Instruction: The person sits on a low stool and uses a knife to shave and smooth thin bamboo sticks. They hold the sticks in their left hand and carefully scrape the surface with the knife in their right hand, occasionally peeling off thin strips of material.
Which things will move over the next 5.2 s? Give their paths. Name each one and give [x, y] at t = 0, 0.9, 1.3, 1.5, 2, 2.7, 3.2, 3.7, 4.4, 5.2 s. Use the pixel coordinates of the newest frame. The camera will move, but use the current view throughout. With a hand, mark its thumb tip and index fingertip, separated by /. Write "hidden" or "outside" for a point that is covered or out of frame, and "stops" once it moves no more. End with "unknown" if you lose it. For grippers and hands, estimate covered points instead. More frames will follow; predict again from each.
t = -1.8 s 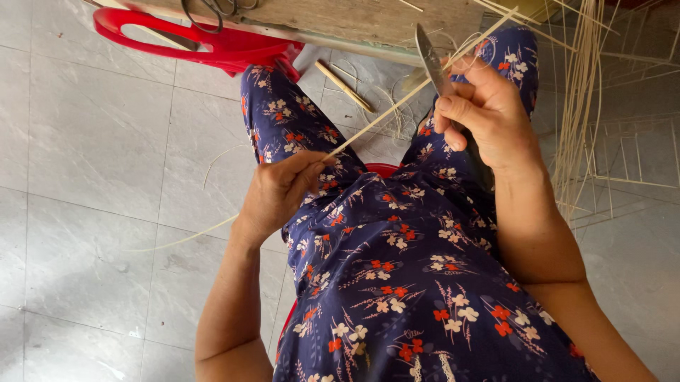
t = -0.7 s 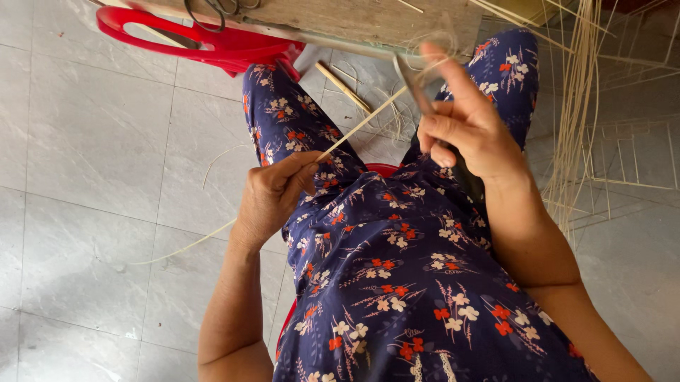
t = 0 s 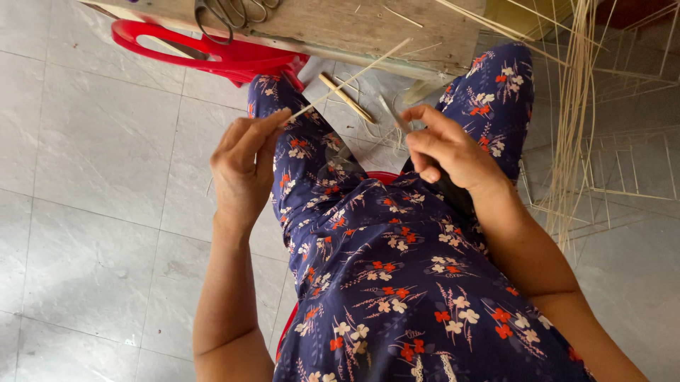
black-handled knife: [420, 152] [406, 133] [468, 142] [457, 155] [449, 158] [446, 160] [428, 159] [424, 156] [422, 158] [434, 191]
thin bamboo stick: [292, 117] [312, 95] [428, 92] [430, 98] [426, 100] [425, 104] [415, 103] [415, 111] [408, 110] [370, 141]
left hand: [278, 129]/[284, 116] [365, 111]/[369, 82] [428, 104]/[433, 68] [439, 108]/[443, 73] [424, 109]/[427, 72] [414, 113]/[424, 78] [401, 112]/[418, 72] [413, 115]/[420, 72] [407, 102]/[407, 87] [350, 134]/[377, 103]
right hand: [413, 137]/[399, 120] [404, 149]/[386, 91] [479, 149]/[462, 62] [465, 158]/[455, 69] [455, 158]/[438, 78] [450, 160]/[429, 85] [421, 160]/[420, 90] [422, 153]/[423, 91] [430, 158]/[413, 91] [440, 213]/[399, 163]

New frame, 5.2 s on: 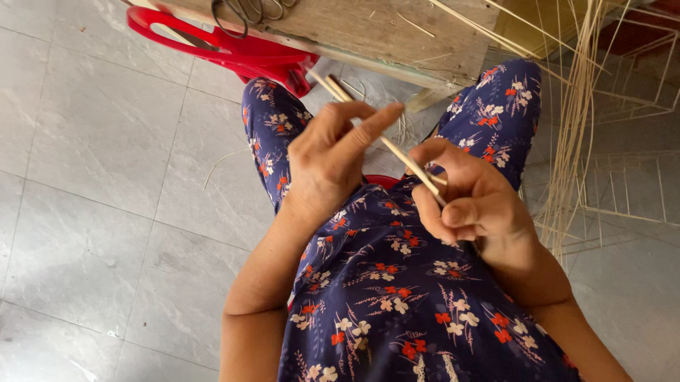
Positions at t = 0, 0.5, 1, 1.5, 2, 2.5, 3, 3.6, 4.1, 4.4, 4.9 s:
black-handled knife: [444, 193] [571, 261] [501, 220] [437, 183] [405, 179] [409, 203] [403, 209] [397, 210] [409, 194] [404, 196] [414, 180]
thin bamboo stick: [385, 141] [536, 107] [488, 106] [440, 105] [393, 93] [409, 112] [411, 118] [408, 119] [451, 120] [433, 115] [431, 115]
left hand: [365, 134]/[395, 105] [447, 186]/[456, 153] [448, 184]/[458, 162] [386, 144]/[406, 179] [362, 161]/[375, 182] [382, 200]/[382, 220] [380, 217]/[385, 233] [371, 223]/[382, 237] [378, 209]/[391, 222] [376, 206]/[386, 220] [384, 221]/[381, 237]
right hand: [449, 215]/[411, 164] [631, 225]/[591, 191] outside [440, 202]/[431, 151] [397, 194]/[385, 140] [411, 218]/[386, 173] [402, 229]/[390, 195] [395, 228]/[387, 194] [406, 207]/[411, 176] [400, 212]/[400, 174] [411, 199]/[413, 179]

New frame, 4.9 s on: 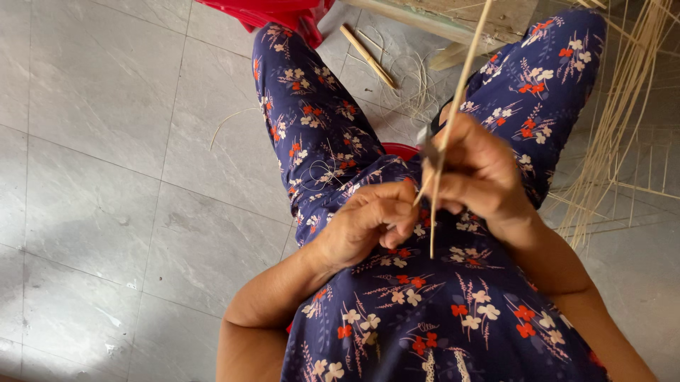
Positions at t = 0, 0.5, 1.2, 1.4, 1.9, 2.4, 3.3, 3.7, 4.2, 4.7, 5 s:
black-handled knife: [438, 161] [438, 164] [465, 137] [494, 126] [453, 149] [521, 113] [490, 124] [550, 103] [553, 106] [530, 96] [587, 96]
thin bamboo stick: [462, 85] [469, 89] [497, 97] [504, 113] [454, 145] [472, 147] [463, 139] [462, 149] [450, 157] [447, 149] [451, 163]
left hand: [401, 205]/[397, 222] [410, 180]/[411, 193] [415, 207]/[399, 214] [398, 236]/[382, 238] [430, 177]/[422, 191] [393, 218]/[385, 230] [433, 161]/[437, 184] [387, 202]/[390, 218] [373, 203]/[381, 215] [414, 172]/[426, 188] [379, 207]/[389, 222]
right hand: [433, 182]/[437, 159] [431, 184]/[440, 147] [455, 157]/[464, 118] [473, 146]/[484, 111] [441, 162]/[447, 127] [498, 119]/[509, 109] [472, 133]/[478, 112] [523, 108]/[536, 97] [523, 104]/[531, 93] [504, 105]/[510, 91] [563, 80]/[572, 73]

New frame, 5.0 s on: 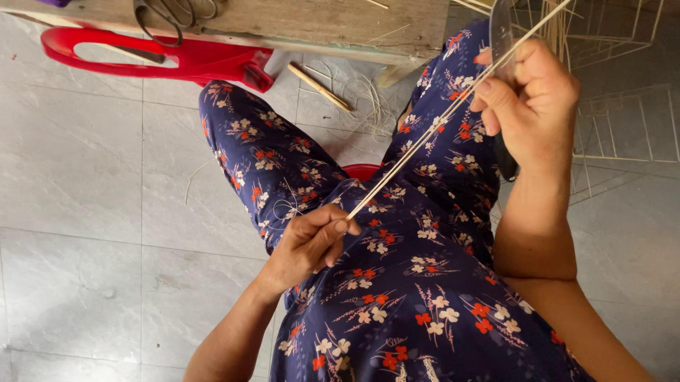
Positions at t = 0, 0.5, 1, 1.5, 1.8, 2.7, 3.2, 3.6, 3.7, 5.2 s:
black-handled knife: [505, 85] [565, 79] [552, 108] [360, 131] [392, 111] [443, 101] [606, 158] [578, 158] [555, 156] hidden
thin bamboo stick: [398, 168] [420, 174] [273, 136] [324, 132] [349, 119] [432, 77] [607, 87] [632, 136] [598, 134] hidden
left hand: [341, 221]/[355, 234] [324, 248]/[335, 258] [276, 149]/[290, 148] [334, 69]/[335, 50] [340, 115]/[347, 119] [383, 120]/[384, 120] [358, 64]/[360, 38] [366, 85]/[372, 74] [376, 89]/[382, 78] outside
right hand: [481, 74]/[487, 67] [554, 44]/[564, 32] [556, 40]/[541, 54] [328, 124]/[327, 129] [362, 95]/[358, 104] [414, 91]/[405, 91] outside [629, 144]/[635, 136] [593, 141]/[601, 133] unknown

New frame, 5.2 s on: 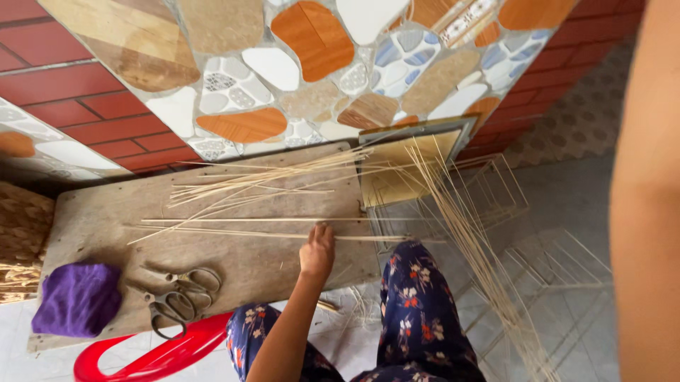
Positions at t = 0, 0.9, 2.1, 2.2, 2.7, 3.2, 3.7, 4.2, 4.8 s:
black-handled knife: hidden hidden [527, 291] [550, 274] [413, 380] outside outside outside outside
thin bamboo stick: [278, 235] [243, 257] [410, 362] [414, 351] [376, 346] [391, 376] outside outside outside
left hand: [332, 239]/[330, 230] [333, 244]/[337, 234] [404, 372]/[406, 351] outside/[367, 369] outside outside outside outside outside
right hand: [504, 1]/[505, 2] [482, 119]/[482, 106] [559, 262]/[554, 253] [586, 261]/[576, 250] [418, 381]/[399, 358] outside outside outside/[385, 356] outside

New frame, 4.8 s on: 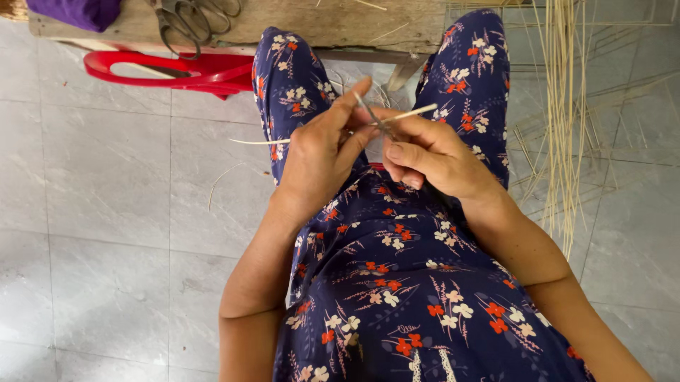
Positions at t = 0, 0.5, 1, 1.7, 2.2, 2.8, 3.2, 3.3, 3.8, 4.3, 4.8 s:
black-handled knife: [395, 140] [436, 150] [418, 155] [413, 163] [413, 164] [416, 165] [410, 161] [409, 161] [406, 160] [430, 141] [418, 141]
thin bamboo stick: [340, 132] [337, 162] [319, 175] [303, 179] [297, 180] [297, 179] [302, 176] [304, 176] [298, 177] [357, 116] [369, 100]
left hand: [370, 129]/[357, 74] [386, 134]/[392, 91] [387, 142]/[387, 99] [378, 136]/[378, 98] [379, 133]/[379, 98] [377, 130]/[381, 95] [377, 127]/[383, 91] [377, 127]/[385, 90] [378, 120]/[376, 94] [378, 108]/[378, 86] [371, 107]/[373, 91]
right hand: [395, 145]/[368, 104] [453, 134]/[414, 82] [428, 144]/[400, 87] [423, 149]/[398, 93] [423, 151]/[398, 94] [427, 154]/[405, 95] [416, 152]/[399, 93] [416, 152]/[399, 93] [417, 139]/[394, 85] [433, 115]/[409, 74] [423, 113]/[397, 76]

